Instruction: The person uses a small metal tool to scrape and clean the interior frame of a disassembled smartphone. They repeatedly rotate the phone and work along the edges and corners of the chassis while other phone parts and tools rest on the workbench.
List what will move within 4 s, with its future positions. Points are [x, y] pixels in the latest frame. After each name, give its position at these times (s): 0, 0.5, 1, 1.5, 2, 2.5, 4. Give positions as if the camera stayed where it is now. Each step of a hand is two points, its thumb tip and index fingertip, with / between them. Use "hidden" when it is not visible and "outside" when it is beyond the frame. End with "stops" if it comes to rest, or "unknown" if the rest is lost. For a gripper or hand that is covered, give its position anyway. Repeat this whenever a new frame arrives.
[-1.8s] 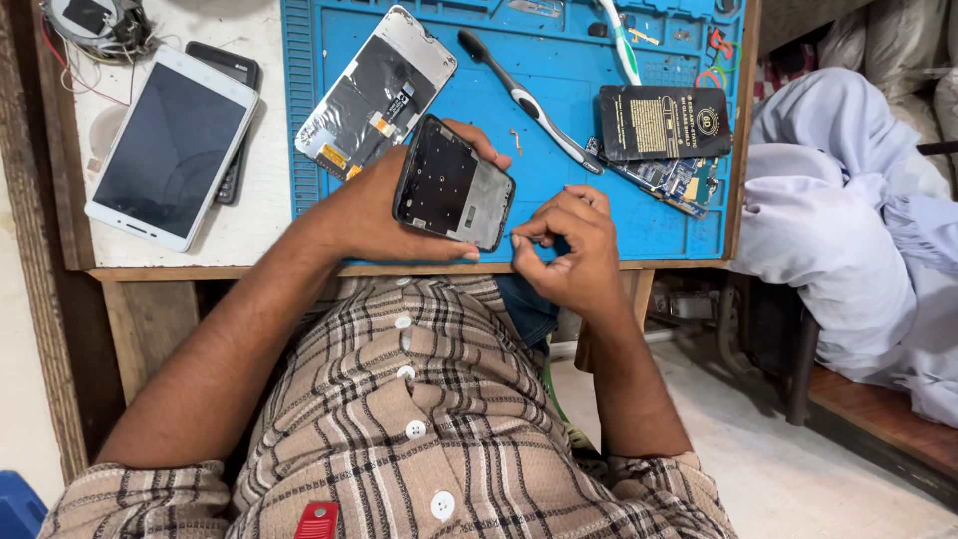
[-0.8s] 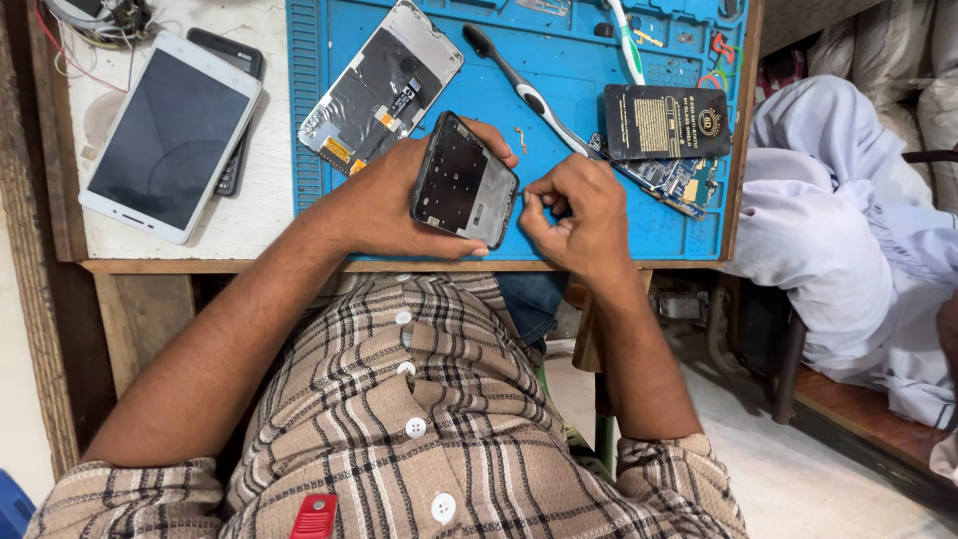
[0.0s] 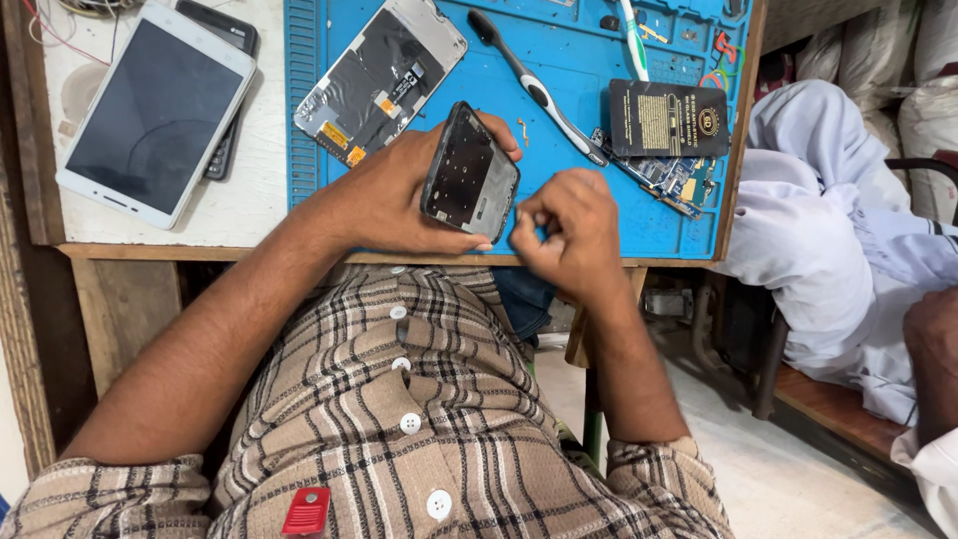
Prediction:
small metal scraping tool: [515, 207] [521, 181] [519, 185] [518, 192] [517, 191] [520, 185] [521, 200]
right hand: [526, 218]/[532, 218] [531, 187]/[538, 185] [529, 194]/[536, 192] [527, 198]/[533, 197] [527, 199]/[532, 196] [531, 192]/[535, 189] [531, 207]/[537, 205]

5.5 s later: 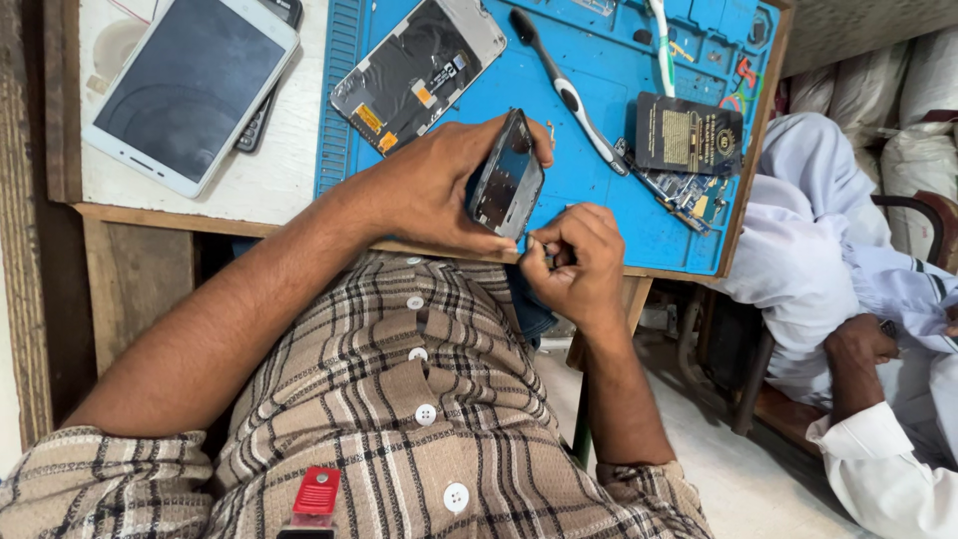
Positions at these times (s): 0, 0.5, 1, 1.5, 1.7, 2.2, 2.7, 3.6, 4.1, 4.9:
black and silver phone chassis: [506, 175] [509, 178] [508, 178] [507, 178] [507, 175] [506, 174] [508, 178] [528, 194] [528, 190] [511, 187]
small metal scraping tool: [527, 234] [548, 192] [542, 200] [524, 234] [532, 225] [530, 227] [528, 229] [527, 229] [527, 228] [544, 190]
right hand: [538, 239]/[545, 239] [556, 201]/[562, 200] [549, 211]/[556, 209] [538, 239]/[539, 241] [539, 232]/[545, 231] [538, 236]/[542, 234] [540, 236]/[543, 233] [536, 238]/[542, 234] [536, 236]/[545, 237] [553, 197]/[556, 193]

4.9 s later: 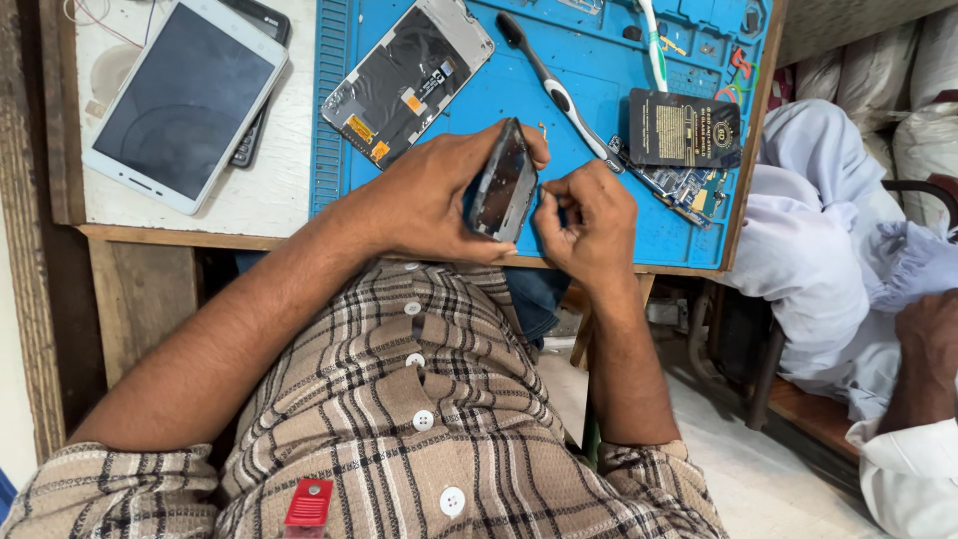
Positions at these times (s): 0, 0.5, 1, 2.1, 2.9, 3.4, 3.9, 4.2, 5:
black and silver phone chassis: [503, 183] [469, 169] [476, 145] [487, 143] [493, 167] [497, 173] [491, 175] stops
small metal scraping tool: [539, 186] hidden hidden hidden [522, 186] [517, 194] [517, 199] [518, 201] [504, 224]
left hand: [506, 255]/[539, 153] [479, 241]/[504, 147] [488, 222]/[513, 87] [494, 226]/[525, 103] [497, 249]/[533, 146] [501, 254]/[537, 150] [493, 255]/[529, 154] [488, 252]/[530, 150] [491, 256]/[530, 144]
right hand: [548, 193]/[551, 189] [554, 166]/[559, 167] [547, 164]/[552, 150] [548, 168]/[553, 158] [533, 200]/[531, 188] [528, 200]/[527, 193] [528, 203]/[530, 198] [529, 211]/[529, 204] [519, 227]/[515, 224]

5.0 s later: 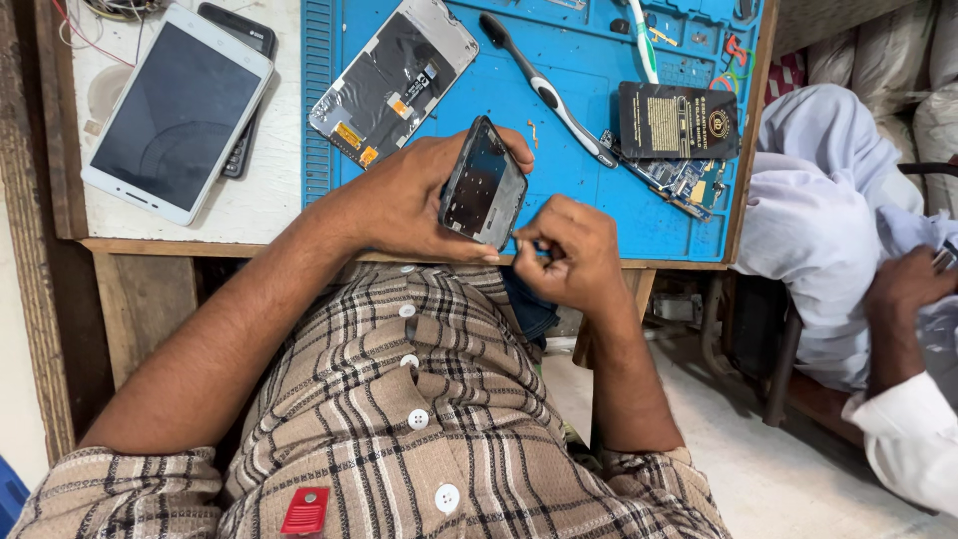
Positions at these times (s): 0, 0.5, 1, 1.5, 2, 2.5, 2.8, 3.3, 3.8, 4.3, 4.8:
black and silver phone chassis: [484, 186] [480, 169] [480, 181] [479, 183] [475, 178] [475, 181] [474, 183] [480, 208] [481, 199] [479, 207] [479, 208]
small metal scraping tool: [512, 234] [533, 183] [536, 192] [539, 193] [537, 200] [531, 200] [514, 233] [520, 223] [519, 231] [511, 234] [532, 209]
left hand: [496, 266]/[526, 154] [496, 250]/[518, 151] [492, 264]/[518, 154] [492, 259]/[520, 156] [487, 257]/[518, 155] [487, 258]/[518, 157] [487, 262]/[514, 159] [500, 272]/[523, 172] [502, 265]/[515, 168] [497, 270]/[522, 166] [501, 256]/[509, 173]
right hand: [528, 235]/[523, 232] [542, 192]/[541, 185] [547, 202]/[545, 195] [550, 200]/[548, 193] [544, 207]/[543, 200] [538, 206]/[540, 201] [523, 235]/[526, 234] [528, 229]/[531, 226] [529, 236]/[531, 233] [522, 240]/[524, 237] [541, 216]/[541, 202]

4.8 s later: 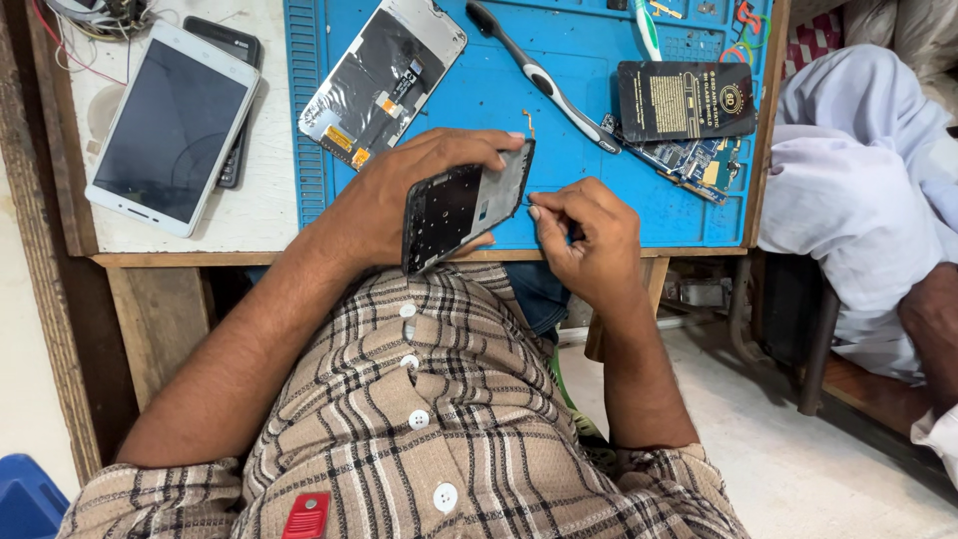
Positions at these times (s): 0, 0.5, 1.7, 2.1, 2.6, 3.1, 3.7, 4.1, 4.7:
black and silver phone chassis: [469, 204] [470, 199] [458, 131] [492, 164] [496, 172] [495, 180] [492, 168] stops
small metal scraping tool: [527, 202] [528, 199] hidden [401, 222] [411, 219] [443, 190] [437, 181] [413, 211] [410, 208]
left hand: [493, 252]/[498, 166] [495, 246]/[503, 136] [417, 113]/[504, 163] [449, 121]/[499, 168] [453, 133]/[505, 181] [458, 133]/[487, 202] [447, 122]/[487, 171] [447, 128]/[500, 170] [453, 130]/[498, 177]
right hand: [536, 208]/[535, 195] [540, 206]/[540, 197] [567, 195]/[568, 188] [415, 231]/[413, 217] [419, 225]/[424, 213] [441, 195]/[462, 203] [442, 188]/[449, 182] [422, 214]/[424, 201] [421, 214]/[426, 202]

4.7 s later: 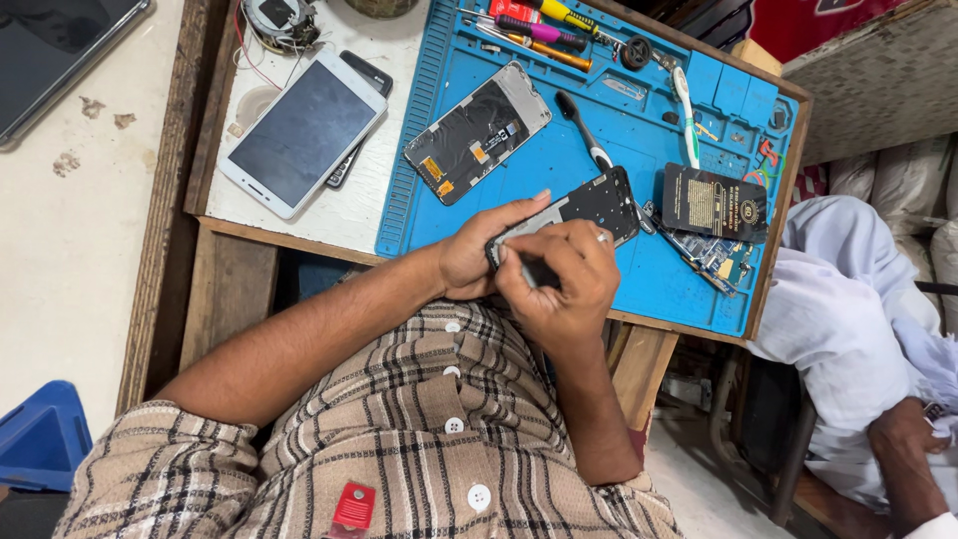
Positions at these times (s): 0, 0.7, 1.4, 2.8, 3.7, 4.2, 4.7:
small metal scraping tool: [501, 246] [498, 249] [543, 220] [605, 196] [595, 197] [576, 200] [573, 197]
left hand: [537, 194]/[566, 238] [534, 190]/[571, 229] [541, 190]/[565, 241] [542, 195]/[583, 252] [537, 192]/[581, 244] [532, 189]/[575, 235] [533, 182]/[576, 226]
right hand: [507, 252]/[517, 243] [501, 256]/[513, 246] [546, 227]/[557, 224] [603, 208]/[614, 203] [587, 211]/[596, 211] [579, 209]/[587, 209] [572, 209]/[582, 208]

